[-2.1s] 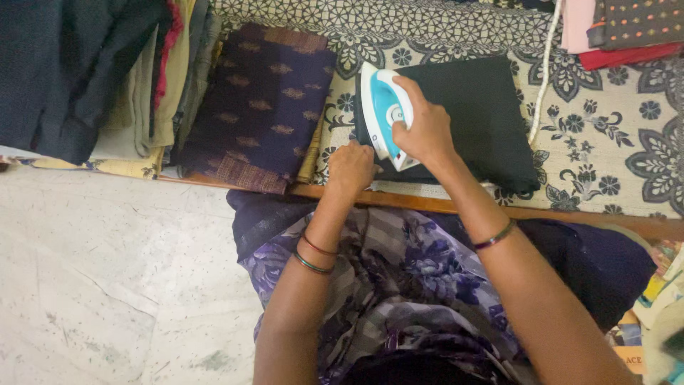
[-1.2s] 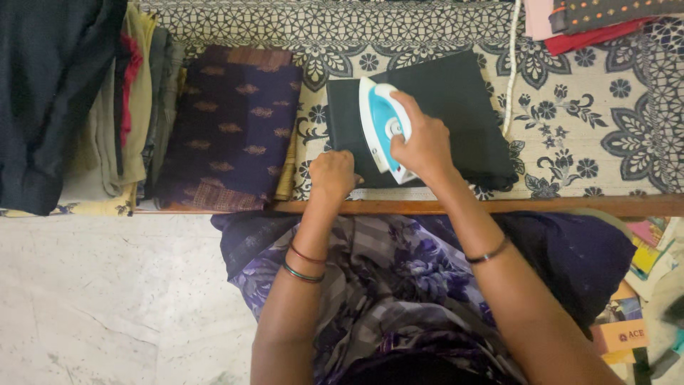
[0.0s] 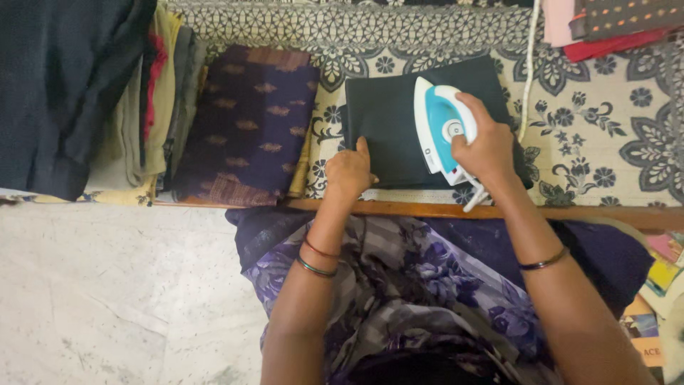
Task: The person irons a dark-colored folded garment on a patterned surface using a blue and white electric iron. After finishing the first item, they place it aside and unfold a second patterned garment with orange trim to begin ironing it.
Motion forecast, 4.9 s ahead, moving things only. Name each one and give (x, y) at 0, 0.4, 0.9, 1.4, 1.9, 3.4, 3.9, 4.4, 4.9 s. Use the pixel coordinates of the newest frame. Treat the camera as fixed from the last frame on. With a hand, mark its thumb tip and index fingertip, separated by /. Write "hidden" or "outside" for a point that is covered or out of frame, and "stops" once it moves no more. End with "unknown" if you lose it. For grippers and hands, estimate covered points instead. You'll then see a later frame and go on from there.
blue and white electric iron: (445, 129) (451, 147) (456, 151) (468, 150) (487, 150) (512, 132) (515, 131) (516, 146) (513, 123)
left hand: (377, 180)/(357, 140) (378, 181)/(358, 140) (378, 182)/(357, 139) (378, 183)/(357, 139) (379, 182)/(358, 140) (520, 241)/(499, 201) (537, 256)/(545, 234) (379, 182)/(356, 137) (387, 182)/(367, 131)
right hand: (462, 136)/(459, 95) (468, 156)/(466, 116) (474, 162)/(469, 120) (486, 161)/(481, 120) (514, 165)/(509, 122) (523, 143)/(528, 102) (526, 145)/(528, 101) (527, 160)/(529, 117) (530, 141)/(534, 97)

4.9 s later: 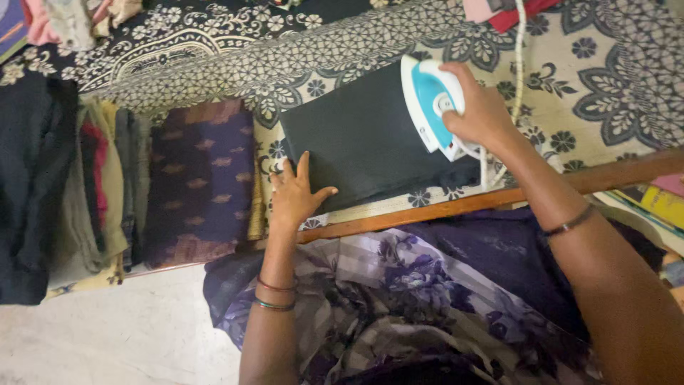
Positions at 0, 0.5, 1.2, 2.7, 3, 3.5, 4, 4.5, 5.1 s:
blue and white electric iron: (435, 105) (470, 135) (451, 108) (412, 126) (403, 105) (382, 107) (368, 121) (361, 139) (353, 145)
right hand: (454, 119)/(448, 73) (489, 145)/(484, 100) (462, 114)/(464, 68) (433, 145)/(424, 98) (418, 123)/(412, 75) (400, 125)/(390, 79) (389, 137)/(376, 93) (383, 156)/(370, 111) (376, 162)/(360, 119)

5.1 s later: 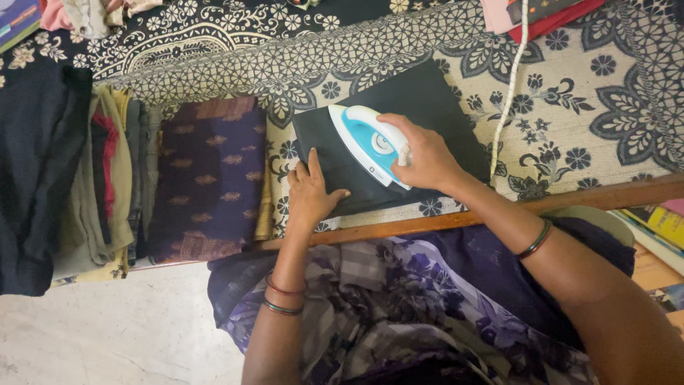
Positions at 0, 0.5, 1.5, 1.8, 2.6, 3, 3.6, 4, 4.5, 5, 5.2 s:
blue and white electric iron: (373, 143) (392, 146) (435, 130) (446, 131) (470, 128) (463, 100) (487, 113) (510, 125) (504, 128) stops
left hand: (347, 195)/(310, 150) (347, 194)/(316, 153) (347, 191)/(314, 155) (347, 191)/(313, 154) (347, 191)/(314, 153) (349, 190)/(316, 154) (349, 191)/(315, 154) (347, 189)/(314, 153) (338, 178)/(298, 152) (323, 169)/(274, 155) (325, 172)/(301, 163)
right hand: (395, 162)/(382, 117) (418, 159)/(404, 117) (458, 146)/(452, 105) (465, 149)/(463, 104) (493, 144)/(498, 97) (479, 112)/(488, 65) (503, 127)/(514, 78) (520, 144)/(533, 91) (512, 147)/(524, 95) stops

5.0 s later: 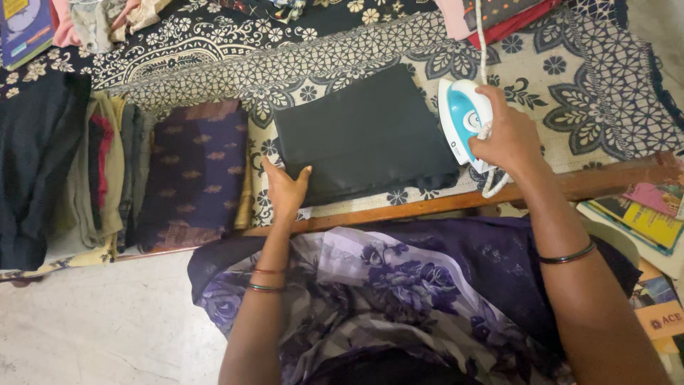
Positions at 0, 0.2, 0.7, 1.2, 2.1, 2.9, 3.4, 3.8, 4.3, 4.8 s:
blue and white electric iron: (467, 122) (467, 123) (469, 123) (471, 123) (474, 119) (470, 108) (366, 163) (317, 185) (314, 192) (305, 189)
dark folded trousers: (362, 138) (362, 139) (299, 141) (320, 139) (354, 143) (346, 138) stops
left hand: (308, 169)/(262, 157) (309, 171)/(288, 165) (247, 127)/(236, 112) (356, 84)/(343, 58) (285, 120)/(265, 117) (310, 189)/(286, 182) (313, 214)/(292, 208) (315, 217)/(291, 207) (315, 219)/(292, 210) (312, 225)/(293, 207)
right hand: (476, 141)/(483, 89) (476, 140)/(483, 89) (477, 143)/(486, 92) (478, 141)/(486, 92) (482, 141)/(489, 90) (485, 124)/(490, 85) (399, 173)/(382, 139) (344, 193)/(318, 162) (328, 225)/(309, 190) (317, 216)/(302, 188)

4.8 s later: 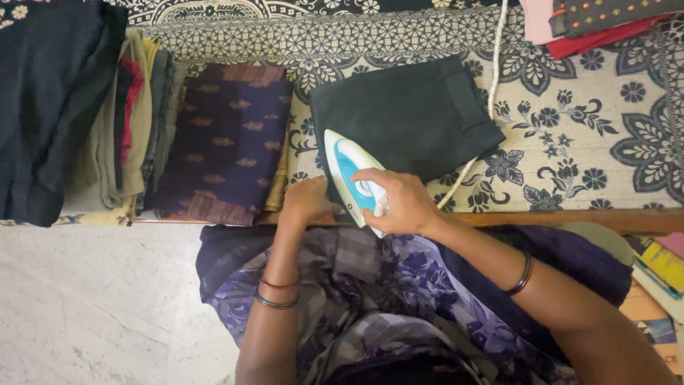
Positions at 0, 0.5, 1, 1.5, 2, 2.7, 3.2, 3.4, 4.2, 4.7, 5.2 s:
blue and white electric iron: (357, 180) (352, 173) (348, 167) (348, 168) (347, 171) (346, 170) (346, 171) (342, 162) (345, 146) (380, 155) (373, 135)
left hand: (341, 214)/(322, 191) (342, 213)/(323, 191) (342, 215)/(323, 192) (342, 212)/(325, 192) (343, 212)/(325, 191) (342, 211)/(325, 191) (342, 213)/(324, 190) (340, 216)/(322, 193) (342, 213)/(326, 193) (371, 203)/(342, 139) (385, 212)/(350, 149)
right hand: (365, 211)/(355, 178) (358, 203)/(350, 171) (353, 200)/(346, 166) (354, 201)/(348, 166) (353, 201)/(345, 168) (355, 202)/(346, 167) (355, 197)/(345, 168) (349, 183)/(339, 154) (355, 171)/(342, 141) (388, 179)/(382, 141) (382, 157)/(377, 108)

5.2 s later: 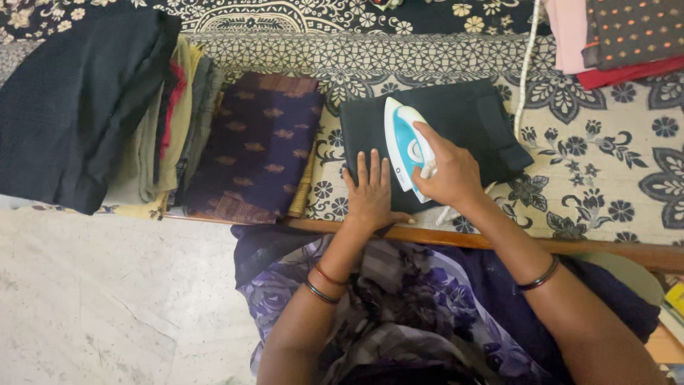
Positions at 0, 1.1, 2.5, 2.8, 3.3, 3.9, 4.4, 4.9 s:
blue and white electric iron: (410, 147) (429, 144) (442, 141) (457, 148) (457, 146) (459, 147) (457, 136) (451, 134)
right hand: (417, 169)/(417, 122) (440, 164)/(435, 117) (454, 165)/(451, 119) (472, 169)/(467, 126) (464, 172)/(466, 124) (457, 174)/(467, 125) (455, 161)/(465, 110) (451, 156)/(457, 106)

